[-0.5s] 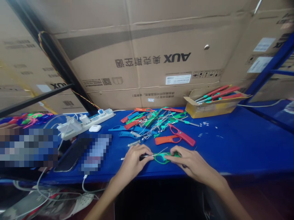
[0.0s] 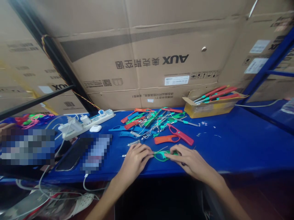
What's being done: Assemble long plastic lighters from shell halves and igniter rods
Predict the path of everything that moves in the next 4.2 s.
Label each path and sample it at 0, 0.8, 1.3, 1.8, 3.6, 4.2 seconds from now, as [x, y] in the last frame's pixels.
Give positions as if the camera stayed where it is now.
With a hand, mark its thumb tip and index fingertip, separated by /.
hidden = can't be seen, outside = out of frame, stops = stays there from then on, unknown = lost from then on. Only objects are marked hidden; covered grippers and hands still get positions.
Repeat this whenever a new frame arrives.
small screwdriver: [187, 158] [208, 146] [207, 149] [208, 136] [219, 118] [213, 118]
clear plastic lighter fuel tank: [134, 143] [134, 143] [134, 143] [134, 143] [159, 162] [155, 153]
left hand: [153, 154]/[154, 156] [150, 149]/[151, 144] [130, 138]/[131, 137] [131, 134]/[132, 134] [158, 161]/[161, 153] [156, 154]/[154, 151]
right hand: [175, 159]/[163, 157] [207, 142]/[196, 140] [228, 139]/[204, 143] [203, 133]/[199, 135] [210, 122]/[211, 124] [206, 123]/[206, 125]

